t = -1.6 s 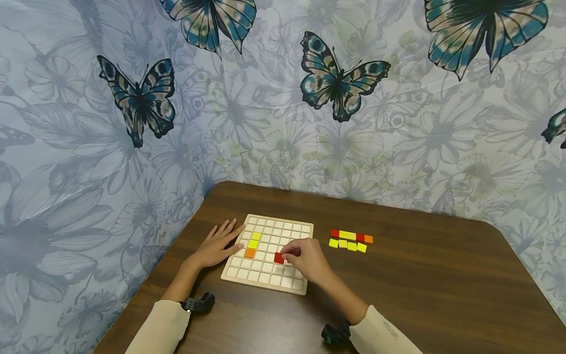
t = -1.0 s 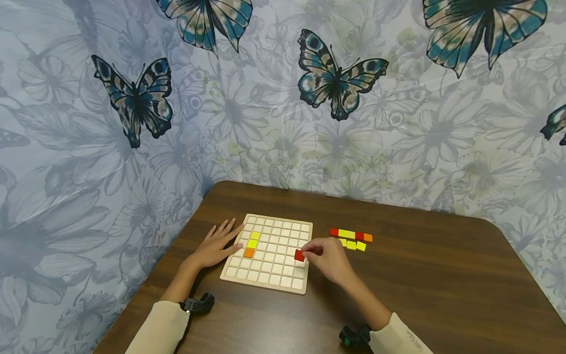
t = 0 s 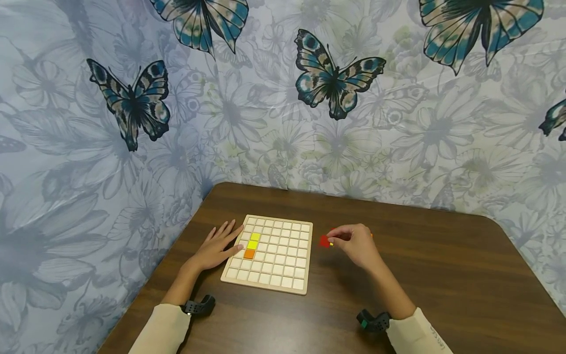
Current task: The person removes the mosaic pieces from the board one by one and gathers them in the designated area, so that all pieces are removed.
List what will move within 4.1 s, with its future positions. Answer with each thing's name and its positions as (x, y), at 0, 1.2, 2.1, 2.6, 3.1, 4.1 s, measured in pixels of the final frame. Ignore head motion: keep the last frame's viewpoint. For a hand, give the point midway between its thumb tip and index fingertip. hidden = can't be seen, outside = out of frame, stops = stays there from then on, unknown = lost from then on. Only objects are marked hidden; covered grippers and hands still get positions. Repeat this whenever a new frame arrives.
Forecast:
red square tile: (325, 242) (360, 231) (370, 240) (372, 245) stops
right hand: (320, 239) (357, 229) (366, 236) (369, 241) (367, 243) (359, 232)

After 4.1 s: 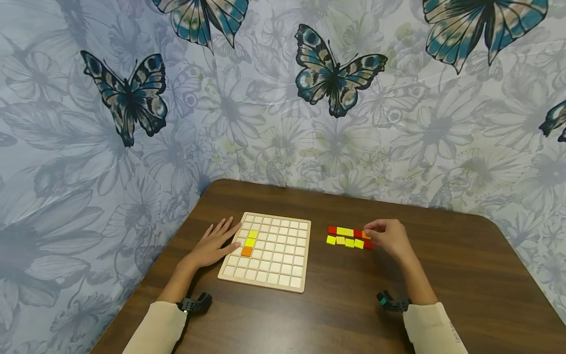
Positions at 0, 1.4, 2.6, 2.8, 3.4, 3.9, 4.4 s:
right hand: (357, 230) (276, 241) (251, 240) (250, 238) (249, 235) stops

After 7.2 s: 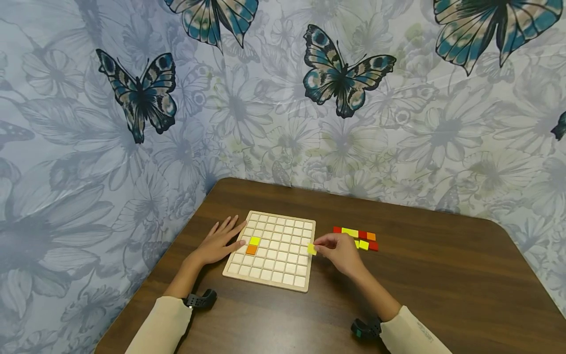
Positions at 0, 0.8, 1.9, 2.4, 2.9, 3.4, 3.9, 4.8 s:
yellow square tile: (312, 250) (329, 249) (335, 252) stops
right hand: (307, 246) (324, 247) (329, 249) (330, 248) (331, 247) (325, 243) (300, 238) (264, 242)

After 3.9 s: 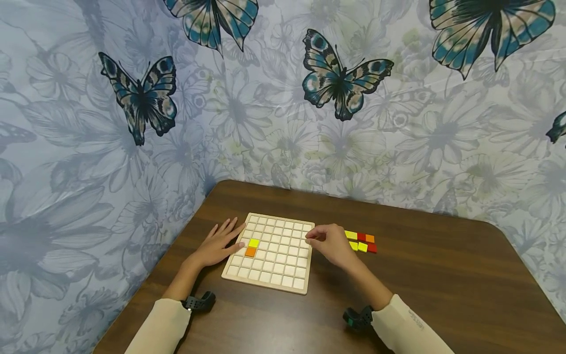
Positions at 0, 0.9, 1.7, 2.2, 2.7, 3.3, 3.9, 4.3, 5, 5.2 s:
yellow square tile: (254, 243) (254, 243) (254, 243) (253, 243) (253, 243) (253, 243) (256, 243) (262, 244) (274, 248) (281, 249)
right hand: (299, 240) (264, 244) (250, 241) (250, 242) (250, 241) (248, 240) (250, 239) (256, 240) (269, 244) (275, 246)

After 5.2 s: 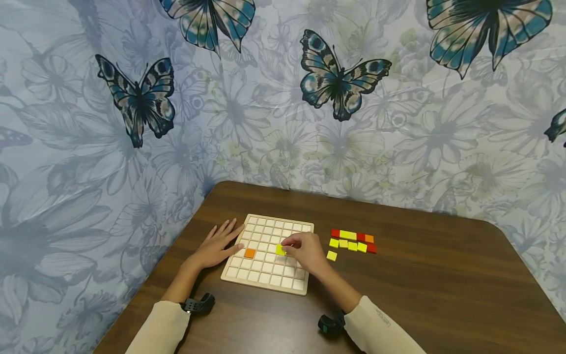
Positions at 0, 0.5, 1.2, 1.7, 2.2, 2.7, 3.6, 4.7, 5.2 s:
yellow square tile: (280, 250) (295, 252) (318, 250) (329, 247) (338, 249) (342, 253) stops
right hand: (274, 247) (290, 249) (312, 246) (323, 245) (332, 246) (337, 249) (339, 250) (324, 248) (297, 256)

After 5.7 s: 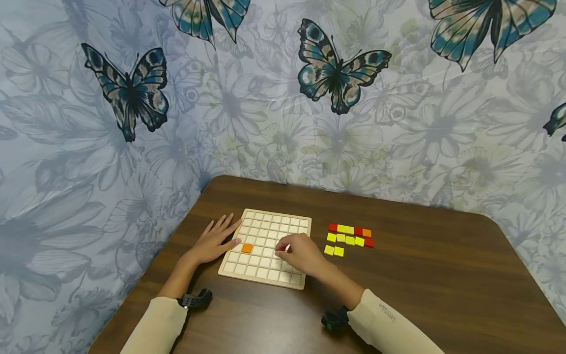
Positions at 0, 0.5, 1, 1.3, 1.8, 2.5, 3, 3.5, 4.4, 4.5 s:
orange square tile: (248, 248) (248, 248) (248, 248) (247, 248) (247, 249) (247, 248) (251, 250) (265, 254) (299, 253) (302, 252)
right hand: (269, 254) (246, 253) (244, 249) (243, 250) (243, 248) (241, 245) (246, 246) (260, 251) (296, 250) (299, 250)

